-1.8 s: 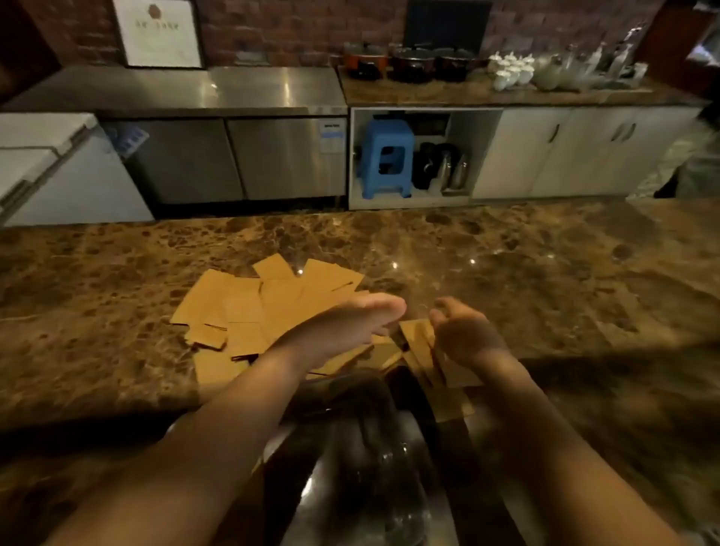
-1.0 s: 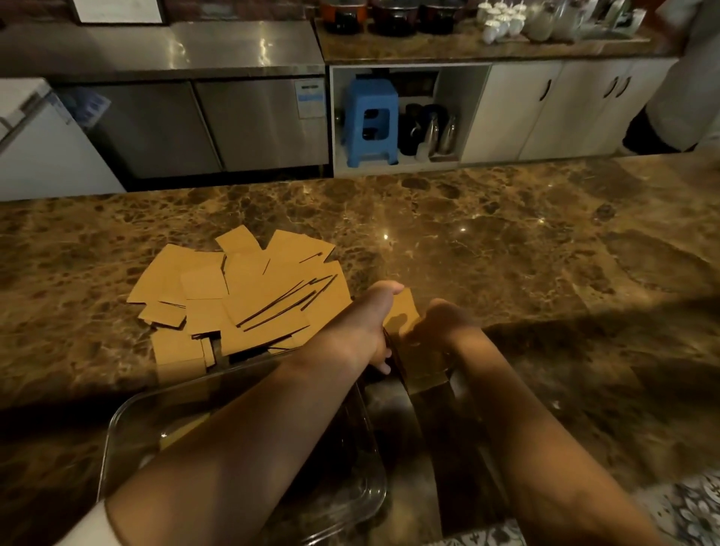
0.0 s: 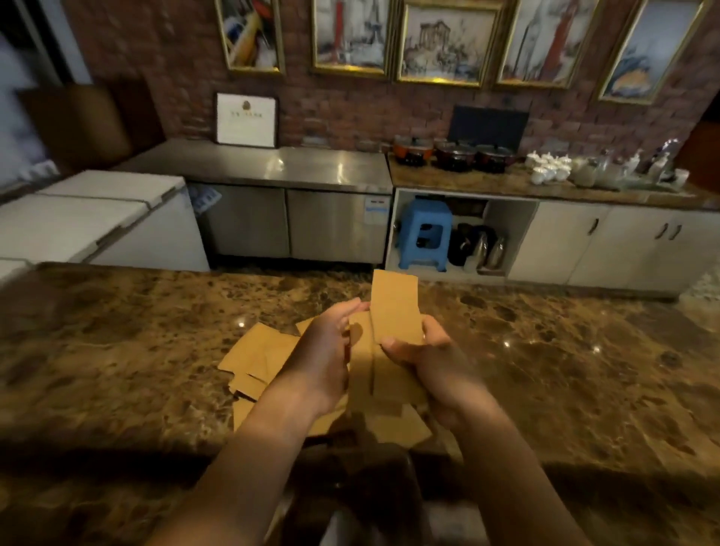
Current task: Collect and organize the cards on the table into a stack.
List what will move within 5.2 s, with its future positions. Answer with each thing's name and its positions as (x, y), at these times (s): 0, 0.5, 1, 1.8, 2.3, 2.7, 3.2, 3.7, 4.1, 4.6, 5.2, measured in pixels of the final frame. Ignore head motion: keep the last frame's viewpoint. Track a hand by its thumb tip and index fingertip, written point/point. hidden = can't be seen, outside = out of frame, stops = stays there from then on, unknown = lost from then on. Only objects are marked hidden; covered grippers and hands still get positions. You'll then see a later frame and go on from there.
stack of brown cardboard cards: (388, 343) (294, 300) (296, 278) (312, 298) (294, 328) (238, 339) (255, 348) (273, 339) (274, 342) (307, 331) (311, 337)
left hand: (362, 298)/(390, 309) (261, 288)/(291, 277) (256, 242)/(260, 218) (259, 252)/(297, 241) (285, 292)/(296, 274) (233, 303)/(243, 293) (249, 312)/(259, 303) (267, 303)/(277, 291) (266, 305)/(276, 294) (309, 314)/(295, 280) (308, 326)/(306, 292)
right hand: (383, 334)/(393, 311) (297, 286)/(300, 267) (315, 274)/(312, 266) (334, 282)/(343, 265) (302, 316)/(327, 287) (320, 375)/(342, 348) (330, 399)/(338, 381) (348, 372)/(357, 375) (351, 397)/(356, 390) (347, 314)/(342, 311) (336, 316)/(331, 313)

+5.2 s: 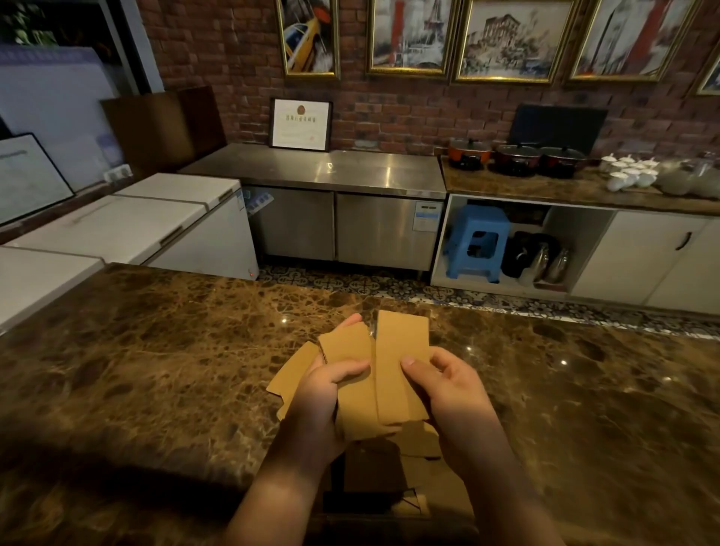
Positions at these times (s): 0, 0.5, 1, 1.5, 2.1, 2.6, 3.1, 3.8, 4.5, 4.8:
stack of brown cardboard cards: (371, 377) (361, 378) (314, 400) (282, 391) (259, 407) (260, 409) (345, 379) (353, 385) (353, 404) (352, 404)
left hand: (371, 368)/(368, 324) (320, 326)/(355, 321) (314, 369)/(316, 344) (273, 345)/(277, 339) (265, 359)/(267, 352) (269, 359)/(279, 355) (341, 365)/(331, 318) (343, 385)/(342, 325) (349, 377)/(340, 328) (335, 349)/(346, 334)
right hand: (403, 357)/(396, 351) (409, 358)/(402, 366) (322, 404)/(337, 354) (305, 418)/(348, 404) (319, 372)/(327, 382) (332, 381)/(342, 372) (368, 385)/(368, 364) (382, 385)/(380, 361) (357, 387)/(367, 378) (351, 379)/(365, 365)

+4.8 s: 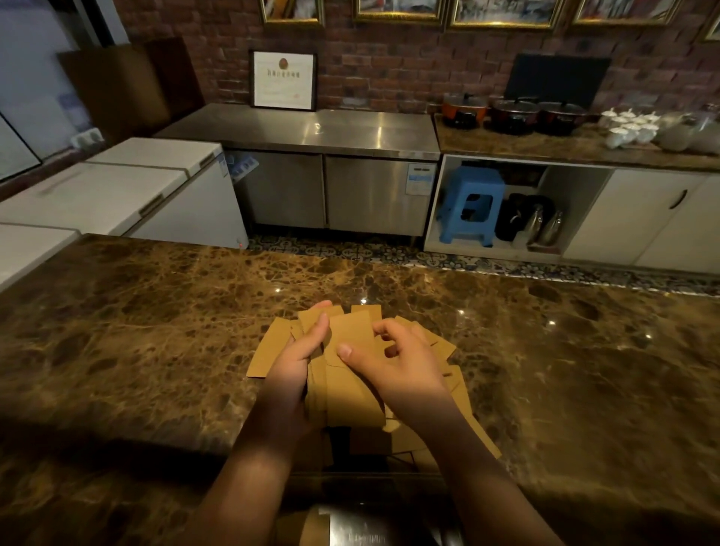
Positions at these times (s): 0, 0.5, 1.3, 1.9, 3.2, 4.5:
stack of brown cardboard cards: (344, 371) (308, 363) (314, 350) (324, 332) (337, 326) (343, 343)
left hand: (324, 316)/(336, 299) (286, 309)/(305, 304) (300, 302)/(317, 296) (309, 295)/(321, 271) (330, 331)/(331, 269) (334, 292)/(356, 275)
right hand: (341, 346)/(357, 332) (375, 307)/(378, 314) (404, 323)/(421, 316) (407, 309)/(400, 303) (453, 294)/(453, 280) (426, 330)/(419, 334)

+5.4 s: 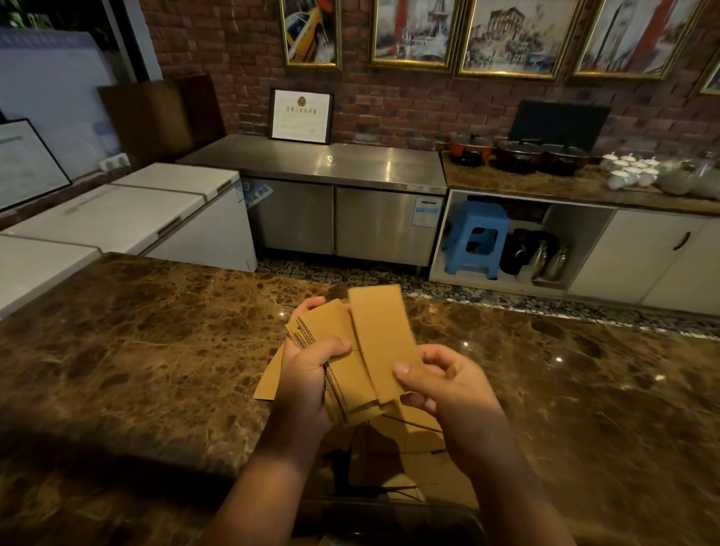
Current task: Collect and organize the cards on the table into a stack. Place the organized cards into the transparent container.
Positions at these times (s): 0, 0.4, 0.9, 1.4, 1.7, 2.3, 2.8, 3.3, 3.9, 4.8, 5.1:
stack of brown cardboard cards: (343, 358) (347, 369) (365, 392) (373, 390) (380, 363) (425, 353) (395, 388) (392, 390) (390, 398) (397, 421) (401, 466)
left hand: (345, 345)/(328, 299) (329, 320)/(342, 300) (359, 330)/(387, 325) (379, 341)/(387, 315) (387, 326)/(369, 291) (425, 369)/(389, 303) (377, 346)/(377, 365) (347, 335)/(362, 325) (363, 350)/(367, 340) (406, 501)/(400, 436) (396, 543)/(397, 471)
right hand: (395, 370)/(395, 357) (405, 380)/(410, 341) (388, 357)/(398, 307) (379, 341)/(405, 309) (403, 356)/(377, 358) (433, 377)/(466, 315) (425, 355)/(416, 350) (447, 353)/(434, 334) (388, 412)/(394, 367) outside/(378, 443) outside/(399, 465)

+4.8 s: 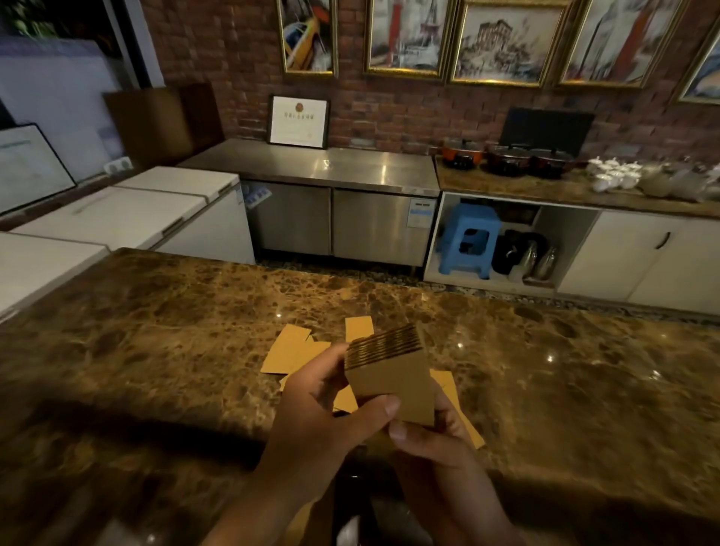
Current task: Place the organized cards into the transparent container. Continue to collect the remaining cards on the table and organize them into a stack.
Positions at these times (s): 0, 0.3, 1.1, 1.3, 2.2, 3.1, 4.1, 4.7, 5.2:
stack of brown cardboard cards: (390, 375) (394, 413) (378, 492) (380, 539) (300, 518) (295, 522) stops
small bunch of brown cardboard cards: hidden hidden (402, 388) (402, 388) (402, 388) (402, 388) (389, 390) (389, 325) (365, 342)
left hand: (395, 404)/(391, 360) (389, 440)/(389, 390) (343, 474)/(313, 410) (272, 459)/(265, 423) (283, 483)/(283, 454) (264, 439)/(274, 435) (379, 411)/(389, 338) (391, 326)/(372, 303) (364, 311)/(371, 298)
right hand: (384, 445)/(375, 381) (374, 458)/(391, 390) (366, 500)/(378, 447) (372, 545)/(381, 495) (274, 514)/(333, 462) (294, 497)/(314, 460) (398, 421)/(389, 365) (382, 352)/(394, 325) (368, 348)/(373, 325)

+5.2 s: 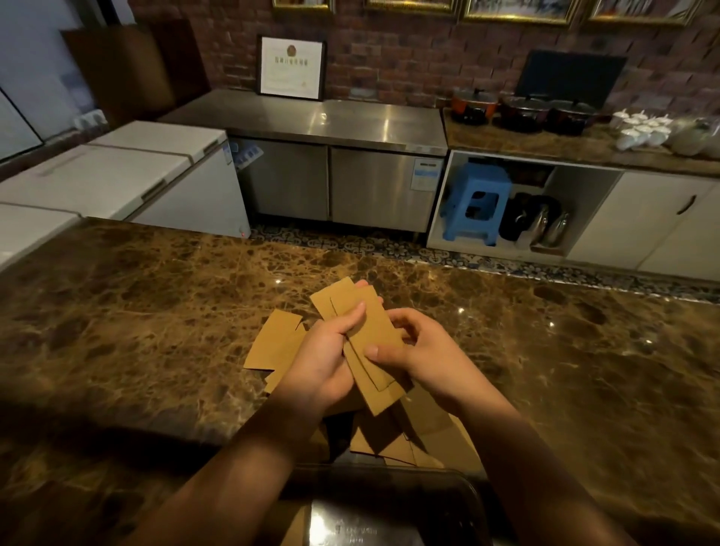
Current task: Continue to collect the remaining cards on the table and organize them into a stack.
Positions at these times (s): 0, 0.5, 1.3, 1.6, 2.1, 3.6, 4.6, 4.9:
small bunch of brown cardboard cards: (363, 343) (379, 315) (385, 318) (386, 318) (362, 337) (359, 333) (377, 315) (357, 314)
left hand: (362, 304)/(371, 287) (320, 286)/(355, 277) (331, 280)/(353, 262) (338, 288)/(365, 271) (367, 314)/(373, 268) (358, 321)/(365, 272) (350, 291)/(329, 263) (309, 273)/(308, 243)
right hand: (366, 352)/(373, 321) (416, 320)/(416, 300) (413, 322)/(404, 308) (411, 319)/(407, 299) (401, 357)/(371, 344) (380, 390)/(359, 374) (415, 316)/(415, 310) (398, 330)/(394, 324)

